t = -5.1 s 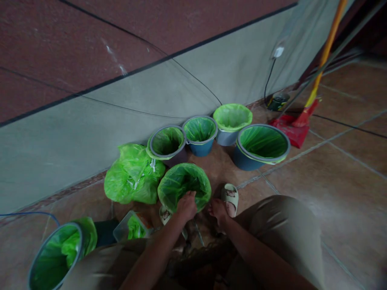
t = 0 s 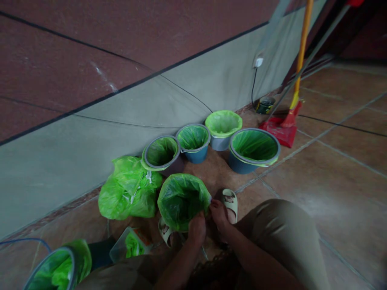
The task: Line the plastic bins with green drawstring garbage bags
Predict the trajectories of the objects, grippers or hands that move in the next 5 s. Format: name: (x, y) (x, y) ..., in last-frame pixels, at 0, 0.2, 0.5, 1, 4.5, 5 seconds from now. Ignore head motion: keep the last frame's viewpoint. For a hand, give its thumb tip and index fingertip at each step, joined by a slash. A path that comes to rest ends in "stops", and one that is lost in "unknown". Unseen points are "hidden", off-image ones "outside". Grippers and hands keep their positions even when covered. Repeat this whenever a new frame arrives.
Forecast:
dark plastic bin with green liner: (184, 205) (184, 204) (181, 198) (181, 199) (184, 207) (184, 198)
left hand: (201, 218)/(204, 216) (198, 219)/(202, 218) (189, 224)/(193, 220) (196, 187)/(199, 192) (178, 181)/(178, 175) (176, 174)/(176, 169)

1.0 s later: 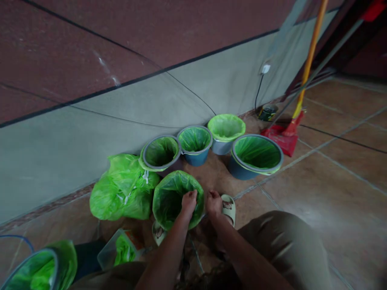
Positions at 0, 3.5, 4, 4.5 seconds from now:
dark plastic bin with green liner: (178, 202) (182, 211) (183, 203) (183, 205)
green drawstring garbage bag: (177, 199) (182, 210) (183, 202) (183, 204)
left hand: (195, 191)/(198, 196) (177, 184)/(177, 177) (175, 176)/(175, 171) (174, 181)/(176, 177)
right hand: (209, 194)/(208, 192) (192, 184)/(192, 182) (195, 174)/(195, 171) (187, 178)/(185, 178)

